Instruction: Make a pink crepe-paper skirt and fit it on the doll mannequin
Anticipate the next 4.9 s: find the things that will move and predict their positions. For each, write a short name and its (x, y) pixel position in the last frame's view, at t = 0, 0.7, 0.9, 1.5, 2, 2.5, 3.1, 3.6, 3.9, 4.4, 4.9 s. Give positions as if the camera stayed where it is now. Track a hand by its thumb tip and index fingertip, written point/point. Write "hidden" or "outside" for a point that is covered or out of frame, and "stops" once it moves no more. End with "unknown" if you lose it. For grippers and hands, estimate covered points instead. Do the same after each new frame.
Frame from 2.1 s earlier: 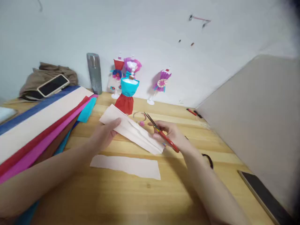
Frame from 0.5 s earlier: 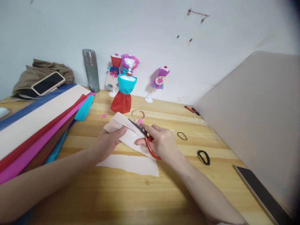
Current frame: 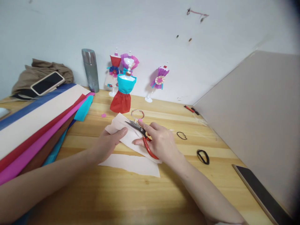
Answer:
red and yellow handled scissors: (145, 135) (145, 134) (144, 135) (144, 135) (145, 136) (143, 136) (143, 136) (157, 125) (171, 133) (155, 131) (153, 131)
folded pale pink crepe paper sheet: (131, 136) (132, 138) (132, 139) (132, 139) (132, 139) (133, 141) (134, 143) (136, 141) (132, 133) (130, 130) (126, 123)
left hand: (129, 127)/(130, 126) (132, 130)/(132, 129) (132, 130)/(133, 131) (132, 131)/(133, 131) (132, 131)/(133, 130) (132, 133)/(134, 133) (134, 135)/(137, 134) (132, 130)/(134, 128) (127, 121)/(126, 120) (123, 118)/(122, 115) (126, 122)/(129, 119)
right hand: (133, 141)/(139, 122) (134, 139)/(141, 121) (133, 139)/(140, 122) (133, 139)/(140, 123) (133, 140)/(140, 124) (132, 140)/(138, 123) (132, 140)/(138, 124) (145, 126)/(149, 119) (167, 132)/(170, 136) (145, 139)/(142, 129) (141, 136)/(143, 132)

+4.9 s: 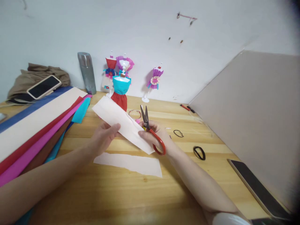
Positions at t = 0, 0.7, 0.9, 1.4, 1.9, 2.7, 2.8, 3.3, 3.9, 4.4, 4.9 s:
red and yellow handled scissors: (149, 129) (149, 130) (148, 131) (148, 129) (143, 132) (144, 131) (144, 131) (144, 132) (150, 129) (149, 138) (149, 138)
folded pale pink crepe paper sheet: (123, 123) (115, 117) (113, 119) (110, 120) (112, 128) (115, 129) (115, 129) (112, 126) (105, 118) (101, 114) (103, 115)
left hand: (122, 122)/(126, 119) (126, 127)/(130, 122) (128, 129)/(129, 124) (120, 121)/(119, 118) (126, 133)/(126, 128) (121, 127)/(122, 125) (121, 129)/(121, 125) (121, 127)/(118, 121) (114, 117)/(112, 114) (109, 112)/(108, 110) (112, 114)/(113, 111)
right hand: (137, 134)/(139, 131) (138, 138)/(136, 130) (138, 139)/(136, 130) (137, 137)/(137, 129) (134, 140)/(131, 133) (134, 138)/(132, 131) (134, 137)/(132, 130) (133, 139)/(131, 131) (139, 134)/(138, 126) (155, 142)/(139, 146) (154, 139)/(139, 145)

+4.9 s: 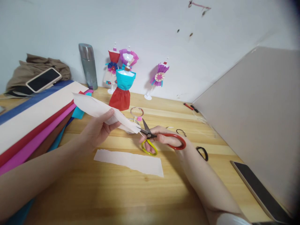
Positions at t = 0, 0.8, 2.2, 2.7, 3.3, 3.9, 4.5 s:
red and yellow handled scissors: (152, 137) (152, 139) (149, 142) (149, 141) (146, 142) stops
folded pale pink crepe paper sheet: (104, 111) (103, 111) (106, 115) (105, 115) (105, 117) stops
left hand: (114, 110)/(115, 108) (117, 112)/(116, 111) (123, 119)/(123, 117) (122, 118)/(121, 117) (126, 123)/(126, 123) (125, 123)/(126, 123) (127, 126)/(129, 127)
right hand: (158, 138)/(142, 144) (155, 141)/(141, 146) (151, 139)/(136, 149) (152, 138)/(136, 148) (151, 138)/(134, 149) (151, 139)/(136, 151) (150, 142)/(138, 152)

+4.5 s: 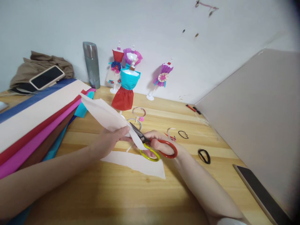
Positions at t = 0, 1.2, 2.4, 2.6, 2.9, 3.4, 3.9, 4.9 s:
folded pale pink crepe paper sheet: (110, 117) (112, 116) (112, 117) (112, 116) (112, 117) (115, 118) (115, 118) (118, 120)
thin pale pink paper offcut: (138, 140) (137, 141) (135, 144) (135, 144) (135, 146) (135, 149) stops
left hand: (130, 126)/(132, 127) (131, 124)/(129, 123) (131, 128)/(132, 128) (132, 129)/(132, 128) (132, 129)/(133, 129) (135, 134)/(135, 137) (134, 136)/(133, 135) (134, 139)/(132, 136)
right hand: (154, 143)/(140, 153) (152, 138)/(141, 149) (152, 135)/(136, 148) (152, 135)/(134, 147) (151, 136)/(136, 149) (150, 139)/(138, 151) (149, 142)/(139, 153) (148, 144)/(137, 146)

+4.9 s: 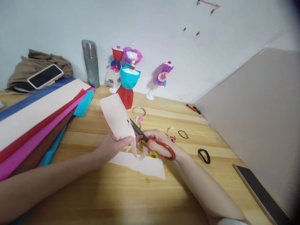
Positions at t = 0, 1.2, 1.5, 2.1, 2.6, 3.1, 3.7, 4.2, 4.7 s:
red and yellow handled scissors: (146, 141) (149, 138) (148, 139) (150, 138) (156, 146) (130, 161) (125, 169) stops
folded pale pink crepe paper sheet: (118, 119) (120, 121) (120, 121) (122, 123) (110, 115) (105, 109) (105, 109) (106, 110) (109, 112)
thin pale pink paper offcut: (135, 151) (137, 151) (136, 151) (136, 152) (135, 140) (132, 125) (131, 127) (131, 128) (131, 130)
left hand: (134, 139)/(132, 136) (137, 142)/(134, 141) (138, 142)/(134, 140) (137, 144)/(136, 144) (130, 129)/(129, 129) (118, 111)/(115, 109) (118, 111)/(114, 107) (119, 112)/(116, 108) (120, 113)/(118, 112)
right hand: (148, 144)/(136, 146) (148, 140)/(139, 144) (149, 142)/(137, 145) (152, 141)/(138, 144) (161, 162)/(143, 155) (129, 171)/(119, 146) (134, 148)/(128, 152) (155, 131)/(150, 132) (138, 131)/(133, 130)

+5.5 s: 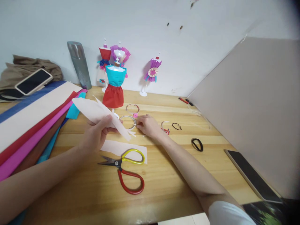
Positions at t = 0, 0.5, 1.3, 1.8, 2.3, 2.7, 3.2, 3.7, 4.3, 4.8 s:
folded pale pink crepe paper sheet: (101, 114) (106, 122) (107, 122) (106, 121) (106, 118) (107, 119) (108, 122) stops
thin pale pink paper offcut: (123, 130) (124, 129) (156, 120) (156, 122) (156, 127) (158, 127) (162, 125) (158, 121) (146, 122) (149, 134)
left hand: (114, 116)/(111, 117) (122, 124)/(121, 122) (121, 122)/(117, 121) (119, 120)/(116, 120) (118, 118)/(115, 117) (118, 120)/(117, 118) (123, 123)/(120, 120) (122, 123)/(119, 120) (123, 122)/(119, 121) (124, 125)/(121, 122)
right hand: (139, 124)/(138, 126) (126, 132)/(125, 121) (156, 115)/(153, 114) (155, 118)/(156, 120) (160, 121)/(157, 123) (162, 123)/(157, 122) (160, 116)/(159, 119) (161, 117)/(160, 119) (152, 121)/(147, 121) (154, 137)/(149, 131)

